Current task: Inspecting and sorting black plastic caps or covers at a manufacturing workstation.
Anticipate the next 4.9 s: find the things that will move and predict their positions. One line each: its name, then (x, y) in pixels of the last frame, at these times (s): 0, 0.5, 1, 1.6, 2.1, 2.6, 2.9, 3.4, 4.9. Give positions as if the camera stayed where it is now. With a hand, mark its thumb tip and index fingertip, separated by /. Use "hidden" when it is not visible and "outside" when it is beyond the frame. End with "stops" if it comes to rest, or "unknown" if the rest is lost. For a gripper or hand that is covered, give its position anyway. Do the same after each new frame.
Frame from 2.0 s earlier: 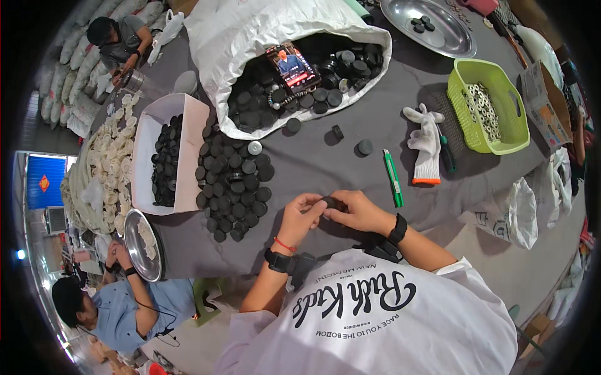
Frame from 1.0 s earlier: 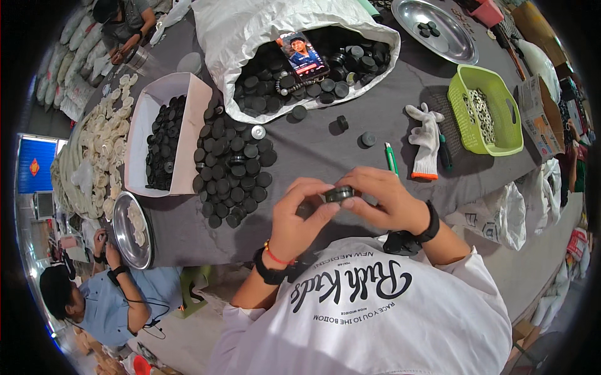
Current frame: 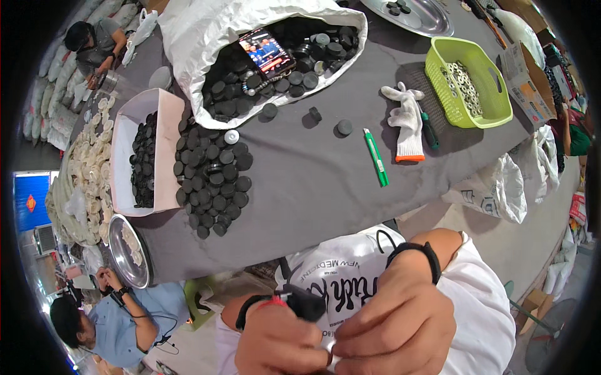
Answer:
black round cap: hidden hidden hidden hidden (318, 194) (308, 198) (310, 199) (283, 207) (286, 226)
black round cap: (344, 128) (344, 128) (344, 128) (344, 128) (344, 128) (344, 128) (344, 128) (319, 156) (324, 207)
left hand: outside outside (327, 343)/(340, 355) (351, 364)/outside (311, 207)/(312, 189) (310, 216)/(298, 189) (313, 216)/(300, 187) (293, 196)/(301, 191) (321, 224)/(306, 199)
right hand: (373, 374)/outside (382, 362)/(386, 364) (369, 361)/(379, 360) (383, 372)/(383, 373) (328, 201)/(330, 190) (333, 192)/(326, 155) (334, 195)/(321, 163) (324, 170)/(317, 147) (330, 226)/(310, 185)

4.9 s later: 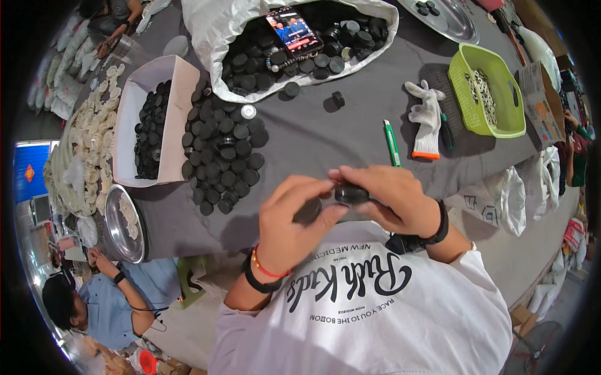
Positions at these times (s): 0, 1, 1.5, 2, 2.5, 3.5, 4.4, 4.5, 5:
black round cap: (350, 194) (388, 351) hidden hidden hidden (332, 177) (317, 196) (302, 200) hidden
black round cap: (338, 98) (338, 98) (338, 98) (338, 98) (338, 98) (338, 98) (338, 98) (341, 100) (338, 175)
left hand: (344, 211)/(331, 184) (344, 332)/(362, 339) (361, 359)/(365, 368) outside (386, 374)/outside (340, 193)/(327, 168) (310, 198)/(322, 182) (303, 188)/(312, 186) (345, 187)/(334, 175)
right hand: (352, 214)/(340, 170) (397, 337)/(393, 339) (391, 345)/(388, 358) (399, 344)/(394, 357) (402, 351)/(404, 355) (341, 189)/(346, 173) (341, 120)/(345, 102) (339, 104)/(344, 90) (343, 185)/(341, 163)

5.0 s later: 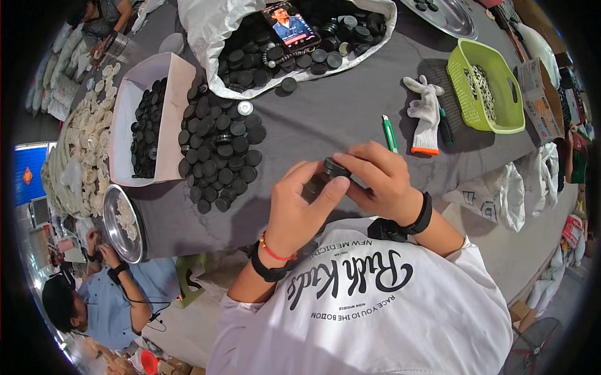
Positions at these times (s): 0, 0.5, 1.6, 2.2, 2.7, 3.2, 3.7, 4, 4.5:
black round cap: hidden hidden hidden (292, 199) (273, 189) hidden hidden hidden hidden
black round cap: hidden hidden hidden (298, 192) (275, 178) hidden hidden hidden hidden
black round cap: (336, 170) (343, 180) (340, 181) (300, 172) (265, 155) (317, 187) (323, 191) (303, 193) (304, 187)
black round cap: (288, 84) (288, 84) (288, 84) (288, 84) (289, 92) (349, 174) (337, 167) (293, 137) (280, 140)
black round cap: hidden hidden hidden (286, 206) (270, 200) hidden hidden hidden hidden
left hand: (344, 183)/(332, 170) (341, 196)/(331, 187) (334, 191)/(332, 180) (285, 175)/(315, 170) (259, 168)/(283, 164) (342, 190)/(335, 173) (324, 173)/(331, 184) (300, 174)/(309, 181) (305, 169)/(312, 174)
right hand: (341, 180)/(339, 157) (364, 165)/(349, 131) (363, 180)/(344, 128) (340, 162)/(323, 129) (289, 107)/(293, 85) (352, 197)/(342, 156) (338, 180)/(334, 156) (316, 114)/(325, 102) (338, 72)/(348, 64)

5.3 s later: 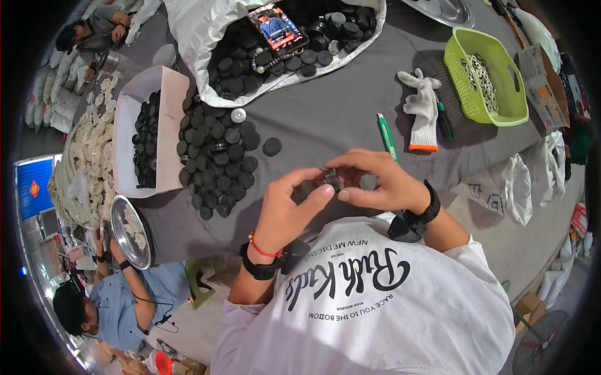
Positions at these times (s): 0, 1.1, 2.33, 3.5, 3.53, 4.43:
black round cap: (303, 191) (282, 185) (309, 205) (300, 204) stops
black round cap: (332, 180) (260, 155) stops
black cap with silver rim: (369, 182) (330, 131) (332, 193) stops
left hand: (329, 190)/(322, 177) (310, 176)/(301, 160) (337, 210)/(322, 187) (333, 208)/(322, 181) stops
right hand: (343, 193)/(330, 162) (339, 137)/(341, 119) (360, 167)/(349, 132) (353, 196)/(338, 137) (349, 191)/(338, 133) (357, 185)/(335, 136)

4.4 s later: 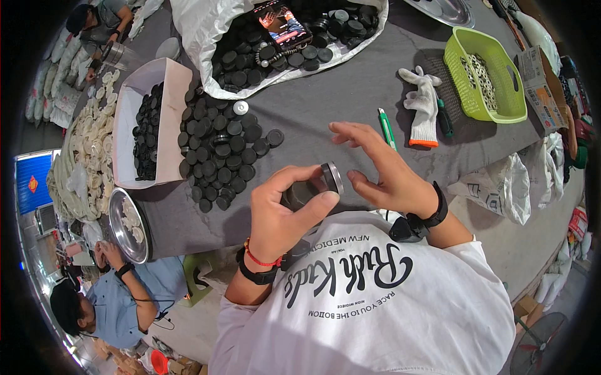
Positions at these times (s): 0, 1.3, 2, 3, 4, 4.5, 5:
black round cap: (300, 193) (275, 201) (278, 202) (299, 200) (313, 196) stops
black cap with silver rim: (332, 179) (300, 189) (304, 190) (332, 186) (343, 182) (349, 212) (353, 217)
left hand: (331, 198)/(322, 171) (299, 208)/(291, 182) (304, 208)/(294, 184) (325, 200)/(320, 183) (337, 195)/(331, 184) (333, 217)/(337, 200) (340, 223)/(342, 207)
right hand: (358, 176)/(337, 125) (357, 184)/(349, 186) (353, 187)/(340, 183) (336, 200)/(341, 182) (349, 178)/(352, 195) (356, 213)/(353, 198) (355, 217)/(356, 198)

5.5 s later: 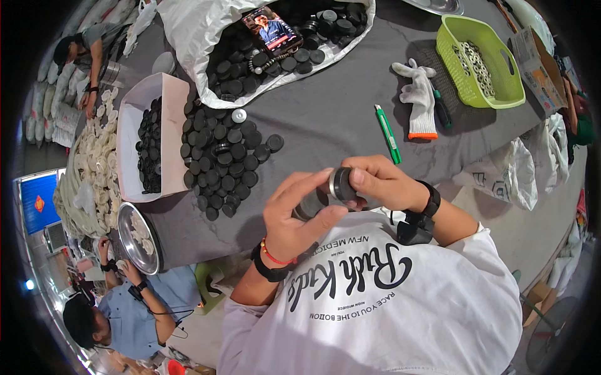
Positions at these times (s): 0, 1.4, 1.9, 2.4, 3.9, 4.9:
black round cap: (313, 202) (288, 192) (304, 205) (312, 207) (329, 218) hidden
black cap with silver rim: (342, 184) (312, 176) (330, 194) (339, 196) (358, 204) (293, 208)
left hand: (342, 208)/(328, 176) (299, 183)/(307, 176) (324, 206)/(320, 190) (334, 209)/(329, 188) (353, 221)/(348, 193) (285, 219)/(298, 193)
right hand: (353, 172)/(345, 197) (348, 215)/(371, 207) (364, 199)/(368, 198) (370, 202)/(378, 204) (385, 207)/(377, 204) (368, 223)/(377, 222)

